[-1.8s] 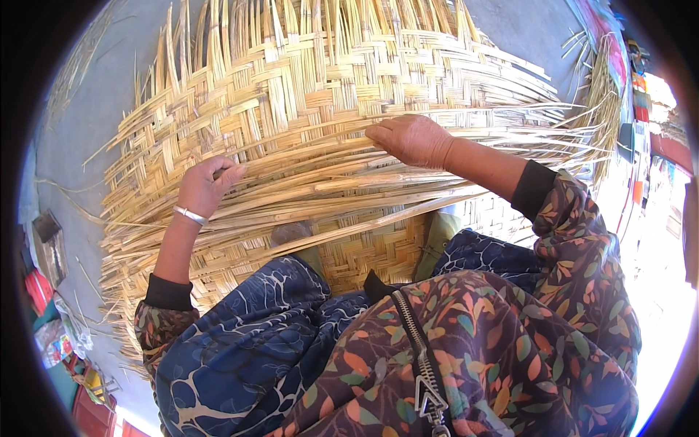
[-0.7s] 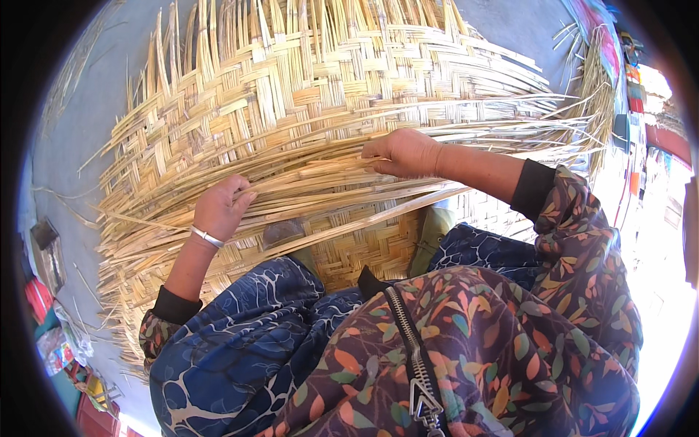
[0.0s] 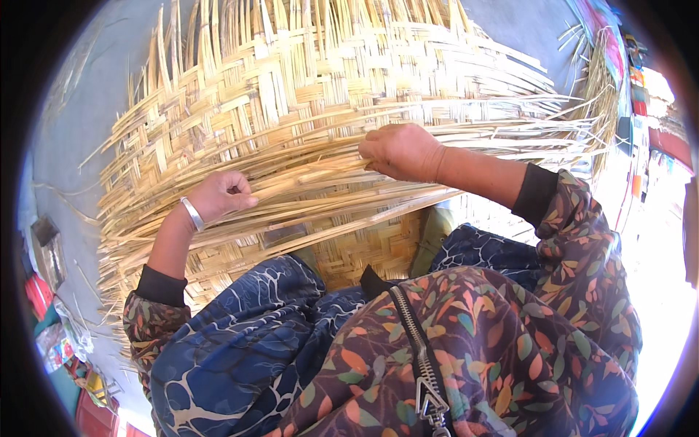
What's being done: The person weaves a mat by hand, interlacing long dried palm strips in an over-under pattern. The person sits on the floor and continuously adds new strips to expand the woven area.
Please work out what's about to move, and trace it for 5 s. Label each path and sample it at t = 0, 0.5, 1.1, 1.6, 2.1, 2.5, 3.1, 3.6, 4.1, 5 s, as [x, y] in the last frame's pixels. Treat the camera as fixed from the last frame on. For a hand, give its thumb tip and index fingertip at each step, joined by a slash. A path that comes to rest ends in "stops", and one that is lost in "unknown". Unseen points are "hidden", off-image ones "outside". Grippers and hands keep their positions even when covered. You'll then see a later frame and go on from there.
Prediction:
bunch of long flat dried palm strips: [322, 168] [296, 169] [293, 147] [338, 108] [388, 31] [471, 6] [467, 18] [467, 22] [465, 22] outside
left hand: [255, 203]/[243, 202] [257, 186]/[243, 183] [230, 185]/[213, 191] [219, 187]/[206, 187] [186, 72]/[180, 53] [307, 26]/[287, 23] [316, 22]/[303, 23] [315, 50]/[305, 49] [315, 31]/[300, 33] outside/[326, 0]
right hand: [374, 166]/[374, 158] [371, 168]/[378, 155] [396, 133]/[407, 132] [457, 89]/[465, 98] [490, 85]/[486, 88] [480, 59]/[472, 60] [474, 73]/[467, 76] [473, 77]/[465, 79] [471, 79]/[463, 81] [414, 4]/[406, 8]

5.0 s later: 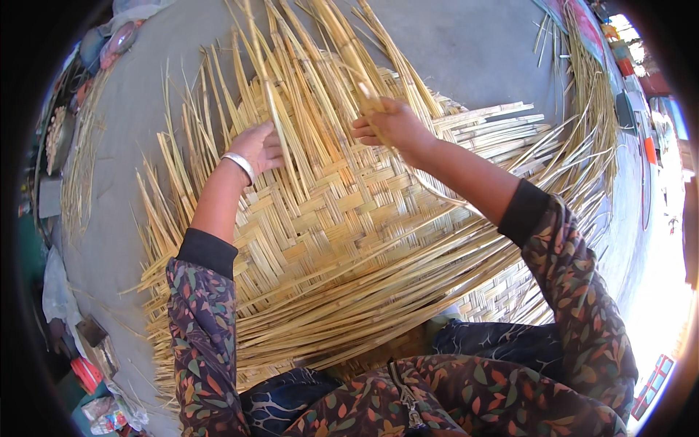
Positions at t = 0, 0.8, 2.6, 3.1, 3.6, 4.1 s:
bunch of long flat dried palm strips: [352, 57] [323, 76] [283, 47] [288, 42] [297, 106] [312, 153]
left hand: [274, 117]/[282, 125] [304, 123]/[299, 121] [285, 66]/[282, 53] [258, 11]/[259, 10] [196, 104]/[200, 106] [218, 203]/[223, 206]
right hand: [364, 110]/[359, 113] [334, 119]/[331, 118] [351, 121]/[339, 113] [347, 123]/[340, 118] [348, 119]/[348, 125] [359, 134]/[367, 134]

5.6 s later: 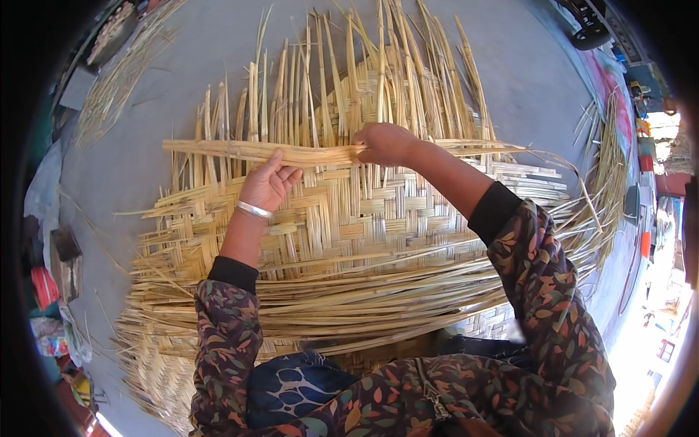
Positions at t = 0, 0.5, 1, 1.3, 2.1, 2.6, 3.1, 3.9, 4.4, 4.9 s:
bunch of long flat dried palm strips: [366, 153] [382, 151] [391, 148] [389, 151] [380, 149] [378, 153] [385, 155] [361, 157] [366, 159] [374, 155]
left hand: [275, 153]/[279, 154] [325, 127]/[321, 124] [344, 136]/[333, 130] [345, 114]/[343, 111] [307, 147]/[285, 153] [305, 157]/[280, 161] [309, 161]/[288, 161] [259, 172]/[252, 164] [272, 137]/[269, 132] [298, 129]/[280, 134]
right hand: [359, 160]/[355, 143] [356, 148]/[362, 145] [365, 143]/[369, 139] [364, 146]/[369, 143] [356, 152]/[352, 147] [376, 169]/[354, 156] [370, 179]/[355, 164] [300, 167]/[306, 159] [309, 154]/[313, 150] [312, 150]/[320, 146]

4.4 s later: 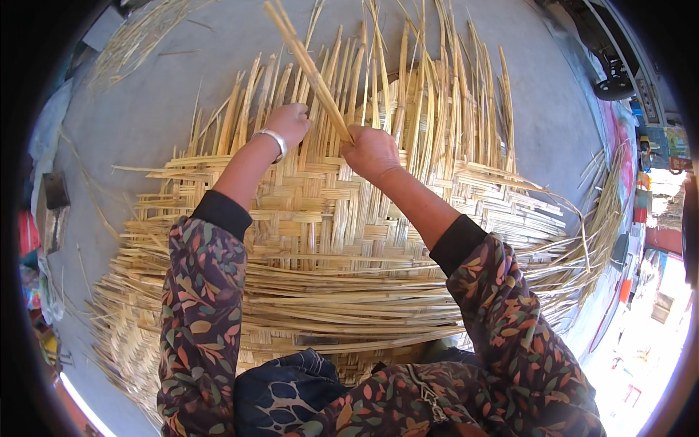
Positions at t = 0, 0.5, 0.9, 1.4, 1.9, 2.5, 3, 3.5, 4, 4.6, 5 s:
bunch of long flat dried palm strips: [402, 164] [411, 162] [409, 161] [410, 161] [404, 158] [401, 158] [401, 159] [390, 158] [382, 157] stops
left hand: [310, 119]/[305, 114] [340, 119]/[316, 119] [341, 128]/[319, 116] [321, 110]/[322, 99] [275, 85]/[278, 87] [256, 125]/[256, 130] [244, 144]/[247, 147] [219, 138]/[232, 137] [246, 115]/[258, 115] [261, 124]/[256, 127] [256, 124]/[247, 131]
right hand: [347, 146]/[350, 143] [352, 143]/[359, 141] [354, 143]/[356, 140] [341, 147]/[341, 140] [341, 148]/[344, 147] [344, 139]/[344, 137] [350, 151]/[348, 146] [279, 155]/[291, 143] [281, 143]/[290, 141] stops

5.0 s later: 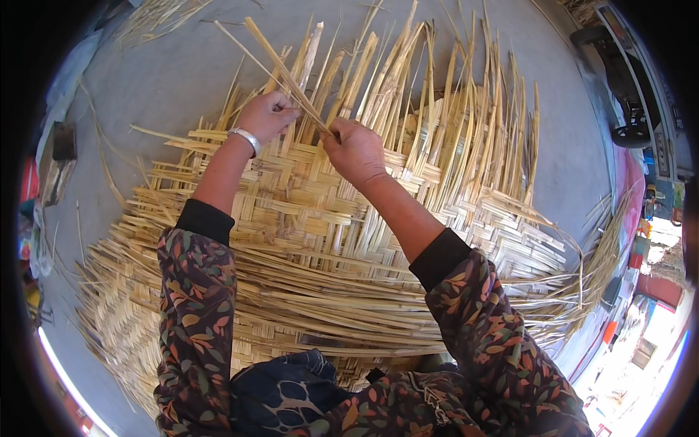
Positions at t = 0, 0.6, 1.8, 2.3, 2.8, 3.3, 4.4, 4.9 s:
left hand: [299, 112]/[288, 117] [295, 121]/[286, 119] [318, 110]/[307, 98] [323, 129]/[315, 117] [320, 128]/[313, 126] [324, 120]/[303, 124] [306, 114]/[315, 105] [288, 114]/[292, 104]

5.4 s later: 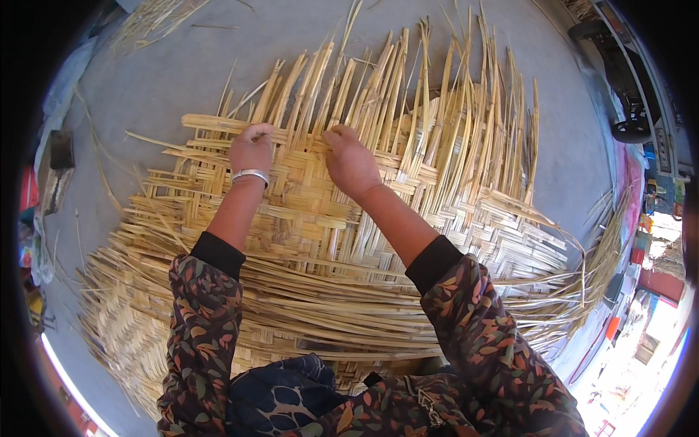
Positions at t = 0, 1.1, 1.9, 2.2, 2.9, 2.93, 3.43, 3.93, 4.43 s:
bunch of long flat dried palm strips: [415, 170] [414, 168] [471, 185] [476, 184] [576, 268] [588, 280] [602, 318] [618, 305] [611, 302]
left hand: [264, 136]/[268, 128] [266, 163]/[265, 138] [240, 155]/[232, 130] [250, 158]/[250, 141] [572, 263]/[569, 239] [591, 273]/[589, 248] [621, 320]/[612, 315] [616, 299]/[611, 291] [619, 292]/[611, 296]
right hand: [331, 157]/[324, 141] [394, 223]/[375, 207] [546, 216]/[538, 217] [568, 225]/[560, 225] [629, 288]/[629, 281] [632, 294]/[633, 286] [628, 312]/[627, 307] [630, 318]/[631, 309] [624, 306]/[625, 305]

